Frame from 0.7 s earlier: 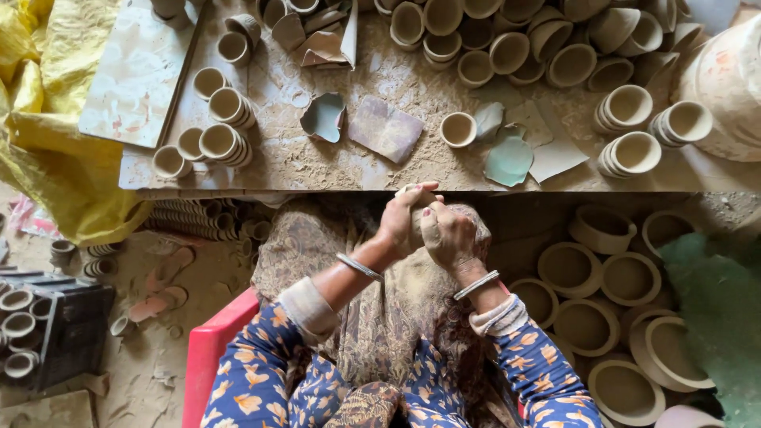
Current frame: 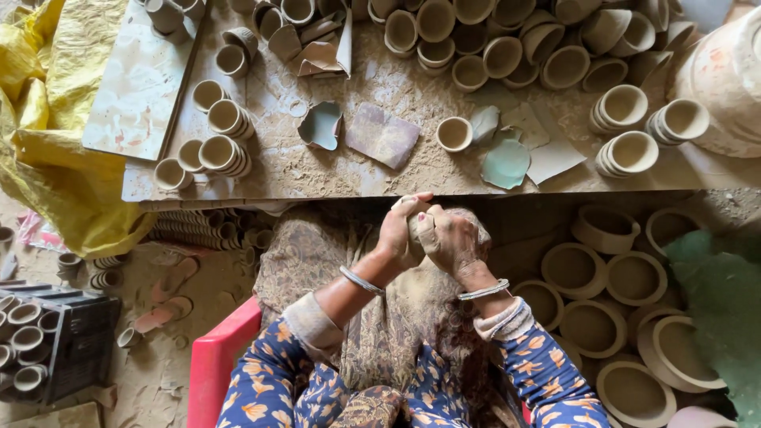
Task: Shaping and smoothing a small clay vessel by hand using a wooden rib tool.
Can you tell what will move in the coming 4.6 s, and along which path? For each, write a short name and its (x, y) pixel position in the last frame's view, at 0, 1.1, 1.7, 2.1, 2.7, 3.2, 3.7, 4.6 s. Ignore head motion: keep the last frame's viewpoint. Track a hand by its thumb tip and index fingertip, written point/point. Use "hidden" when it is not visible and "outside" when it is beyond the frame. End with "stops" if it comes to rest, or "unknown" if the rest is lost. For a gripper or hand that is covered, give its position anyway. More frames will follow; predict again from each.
small clay cup: (421, 229) hidden (440, 223) (433, 230) hidden hidden (438, 227) (475, 218)
flat clay-dusted smoothing piece: (407, 207) (406, 225) (428, 205) (411, 205) (433, 227) (401, 227) (410, 188) (391, 197)
left hand: (416, 200)/(428, 187) (461, 221)/(470, 194) (437, 196)/(442, 176) (431, 210)/(443, 196) (454, 232)/(464, 215) (455, 223)/(468, 205) (426, 193)/(437, 183) (374, 167)/(389, 158)
right hand: (424, 214)/(429, 221) (482, 239)/(498, 238) (432, 206)/(414, 221) (428, 216)/(425, 229) (455, 209)/(471, 208) (431, 215)/(420, 215) (426, 217)/(422, 213) (497, 193)/(459, 202)

